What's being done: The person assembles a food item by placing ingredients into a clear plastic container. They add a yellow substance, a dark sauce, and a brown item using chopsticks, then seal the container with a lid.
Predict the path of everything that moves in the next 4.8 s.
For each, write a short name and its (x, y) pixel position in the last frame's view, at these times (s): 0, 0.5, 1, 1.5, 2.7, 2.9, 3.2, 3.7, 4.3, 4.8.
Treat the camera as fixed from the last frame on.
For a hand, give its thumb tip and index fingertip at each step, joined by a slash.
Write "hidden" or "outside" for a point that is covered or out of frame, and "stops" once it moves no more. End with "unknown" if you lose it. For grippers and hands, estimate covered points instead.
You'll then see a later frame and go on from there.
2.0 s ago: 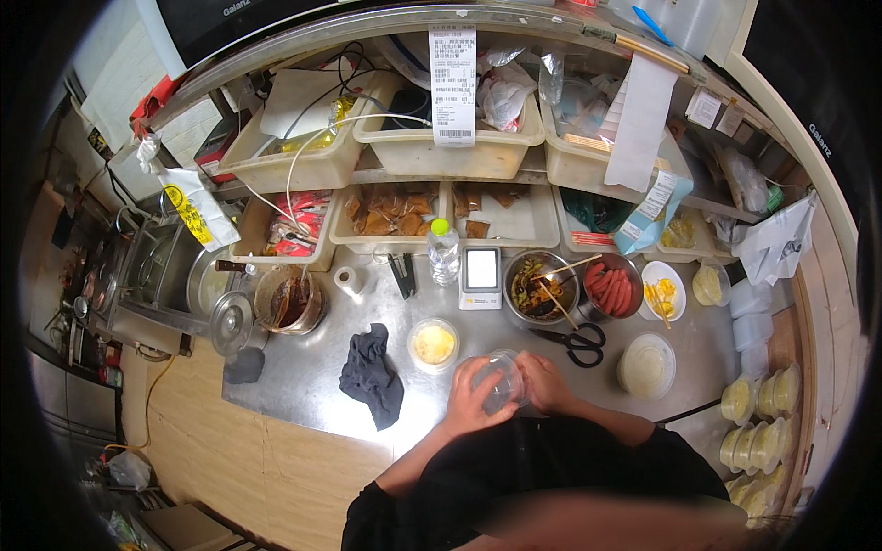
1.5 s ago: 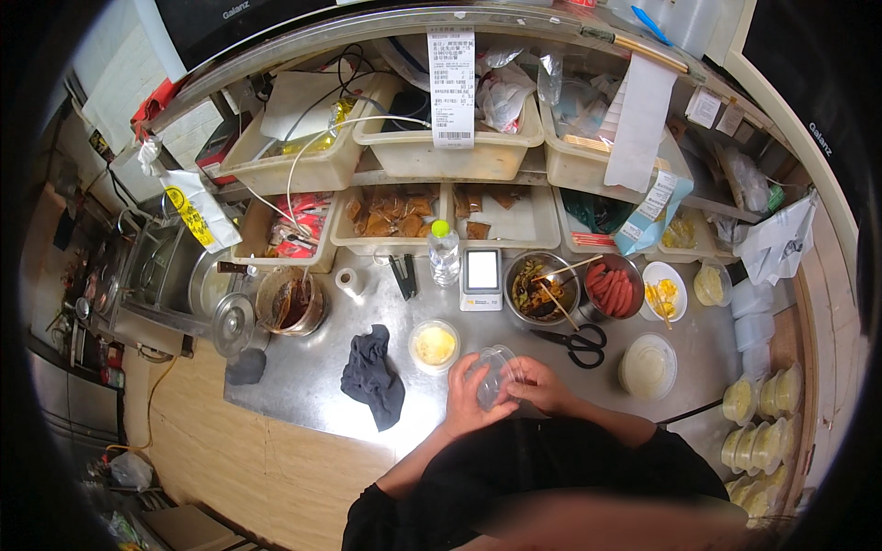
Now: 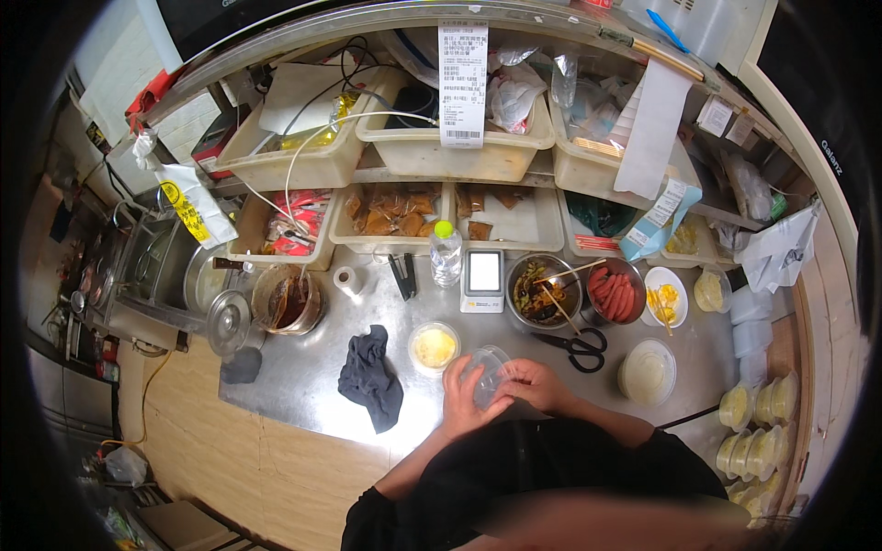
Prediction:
clear round plastic container: (487, 376) (486, 377) (486, 374) (726, 67) hidden hidden hidden hidden hidden hidden
brown sauce packet: hidden hidden hidden hidden hidden hidden hidden hidden (459, 203) (484, 346)
left hand: (508, 400)/(481, 366) (508, 399)/(480, 365) (509, 406)/(479, 363) (460, 408)/(444, 388) (454, 404)/(450, 400) (454, 398)/(450, 397) (455, 400)/(451, 398) (453, 412)/(458, 398) (454, 404)/(455, 393) (452, 393)/(449, 389)
right hand: (503, 388)/(498, 377) (502, 388)/(495, 376) (505, 388)/(499, 372) (737, 115)/(739, 91) (720, 57)/(716, 19) (614, 164)/(605, 149) (468, 210)/(462, 207) (414, 229)/(404, 224) (473, 190)/(473, 191) (489, 334)/(493, 336)

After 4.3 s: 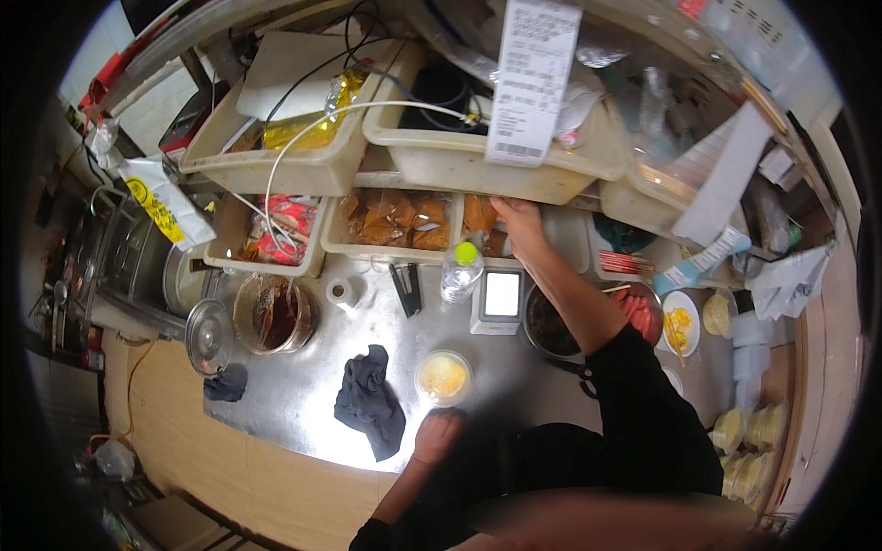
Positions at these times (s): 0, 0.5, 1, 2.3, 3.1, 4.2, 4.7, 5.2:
small tub of yellow food: (442, 376) (442, 376) (442, 373) (468, 380) stops
brown sauce packet: (480, 214) (495, 374) (501, 379) stops
pair of wooden chopsticks: (578, 332) (578, 332) (578, 332) (578, 332) (578, 332) (578, 332) (578, 332) (597, 301)
left hand: (458, 427)/(460, 417) (457, 417)/(454, 414) (421, 383)/(394, 363) (442, 480)/(441, 473) (439, 481)/(436, 470) (427, 491)/(427, 486) (422, 502)/(421, 501) (451, 452)/(451, 453)
right hand: (494, 195)/(492, 196) (498, 356)/(502, 355) (504, 367)/(509, 364) (523, 372)/(519, 368) (519, 371)/(517, 375) (546, 369)/(549, 368) (584, 317)/(593, 308) (609, 294)/(606, 285)

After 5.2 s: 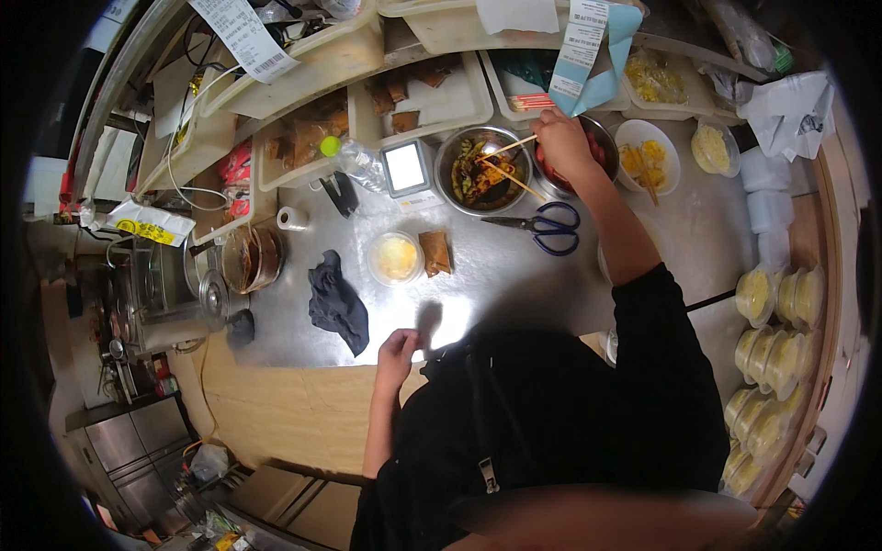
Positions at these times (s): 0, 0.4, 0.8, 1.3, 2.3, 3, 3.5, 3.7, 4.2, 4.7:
steel bowl of sauced peppers: (484, 171) (484, 171) (481, 170) (480, 193) (479, 218) stops
pair of wooden chopsticks: (511, 146) (513, 162) (508, 186) (537, 194) (519, 205) (515, 243) (529, 233) (521, 228) (516, 212) (529, 211)
left hand: (414, 336)/(418, 337) (457, 242)/(462, 242) (467, 203)/(468, 207) (460, 235)/(465, 229) (460, 253)/(465, 247) (460, 248)/(465, 248) (458, 249)/(463, 252) (459, 249)/(464, 250) (460, 253)/(465, 252) (459, 253)/(464, 257)
right hand: (543, 138)/(537, 129) (544, 165)/(531, 162) (522, 205)/(514, 203) (530, 196)/(523, 189) (524, 179)/(519, 175) (514, 230)/(510, 222) (524, 223)/(519, 218) (516, 217)/(511, 211) (512, 201)/(506, 194) (524, 192)/(519, 185)

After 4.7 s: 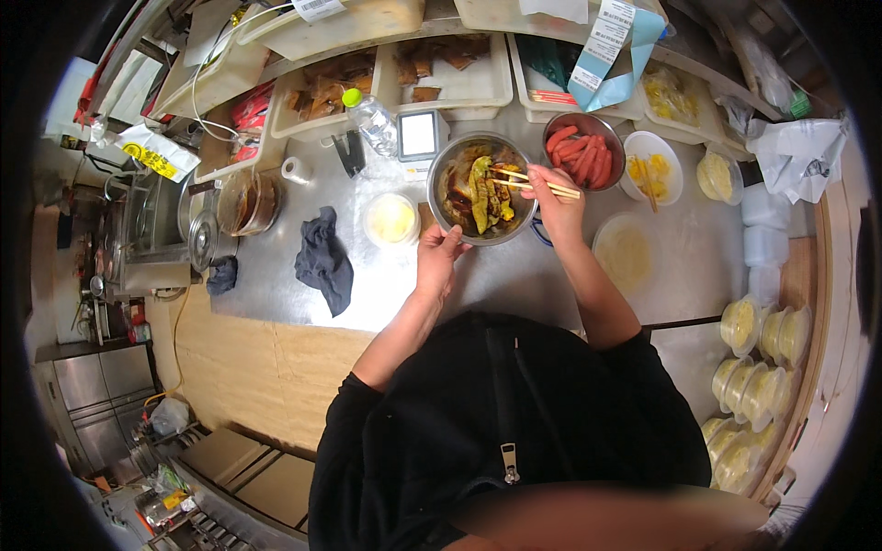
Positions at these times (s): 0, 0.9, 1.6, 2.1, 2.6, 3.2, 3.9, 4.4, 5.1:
steel bowl of sauced peppers: (482, 189) (492, 197) (495, 204) (500, 204) (500, 205) (499, 199) (486, 193) (487, 172) (491, 157)
pair of wooden chopsticks: (533, 183) (518, 204) (540, 185) (545, 193) (536, 214) (511, 236) (506, 241) (507, 179) (507, 179)
left hand: (456, 225)/(460, 230) (463, 230)/(469, 230) (459, 232)/(463, 238) (460, 230)/(463, 238) (462, 232)/(466, 239) (458, 231)/(465, 231) (454, 227)/(462, 223) (463, 202)/(468, 205) (484, 218)/(485, 224)
right hand: (530, 175)/(526, 167) (512, 204)/(509, 193) (538, 176)/(535, 171) (549, 184)/(545, 179) (526, 218)/(524, 212) (503, 250)/(502, 236) (514, 263)/(500, 238) (565, 224)/(562, 208) (704, 500)/(736, 507)

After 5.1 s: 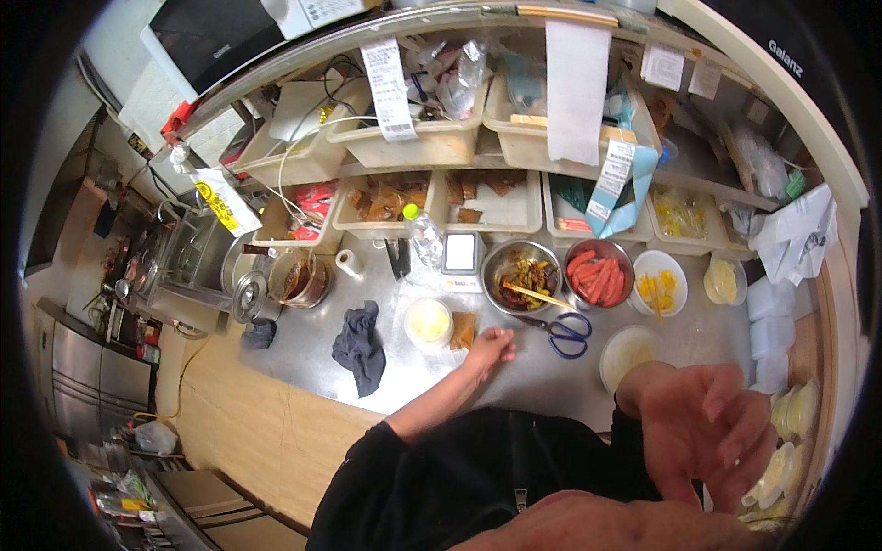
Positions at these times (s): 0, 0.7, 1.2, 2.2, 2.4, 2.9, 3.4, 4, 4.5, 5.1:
clear round plastic container: hidden outside outside outside outside outside outside outside outside (504, 185)
left hand: (509, 331)/(508, 336) (503, 370)/(504, 373) (501, 372)/(494, 377) (498, 370)/(491, 374) (497, 374)/(497, 370) (500, 374)/(496, 377) (494, 380)/(487, 388) (486, 379)/(480, 386) (484, 379)/(478, 387) (470, 364)/(468, 371)
right hand: (681, 527)/(707, 518) outside (574, 451)/(612, 418) (549, 333)/(560, 343) (543, 329)/(554, 341) (508, 327)/(522, 336) (540, 271)/(545, 262) outside outside outside

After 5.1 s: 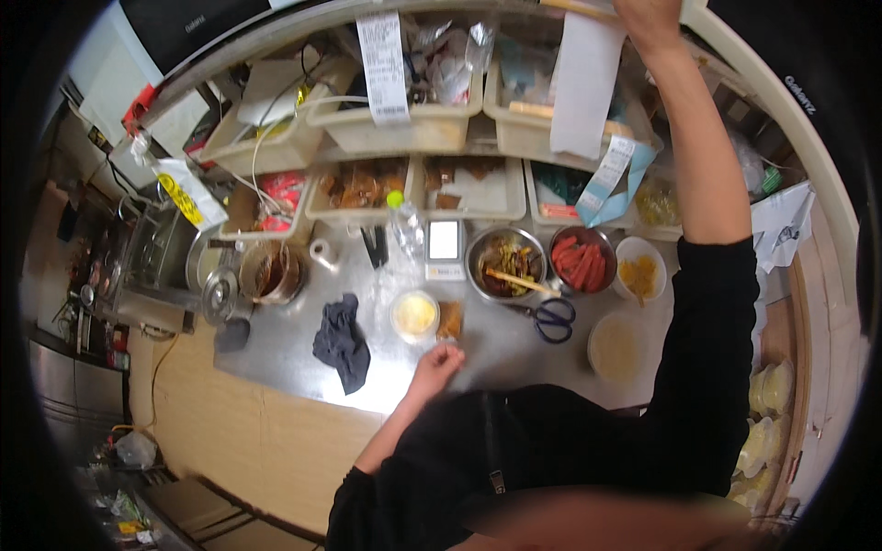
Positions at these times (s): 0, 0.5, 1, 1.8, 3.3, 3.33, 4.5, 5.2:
clear round plastic container: (507, 177) (448, 337) (446, 345) (453, 343) (455, 352) (455, 351) (458, 343) (460, 325)
pair of wooden chopsticks: (522, 282) (522, 282) (519, 279) (521, 283) (510, 274) (510, 275) (544, 280) (555, 270)
left hand: (460, 354)/(458, 361) (398, 319)/(448, 309) (416, 326)/(445, 322) (419, 327)/(454, 324) (417, 333)/(455, 335) (418, 332)/(455, 334) (419, 325)/(456, 323) (419, 311)/(458, 307)
right hand: outside (483, 354)/(471, 350) (538, 310)/(540, 285) (516, 325)/(514, 302) (517, 277)/(518, 272) (512, 276)/(514, 271) (542, 278)/(538, 270) (567, 265)/(559, 262)

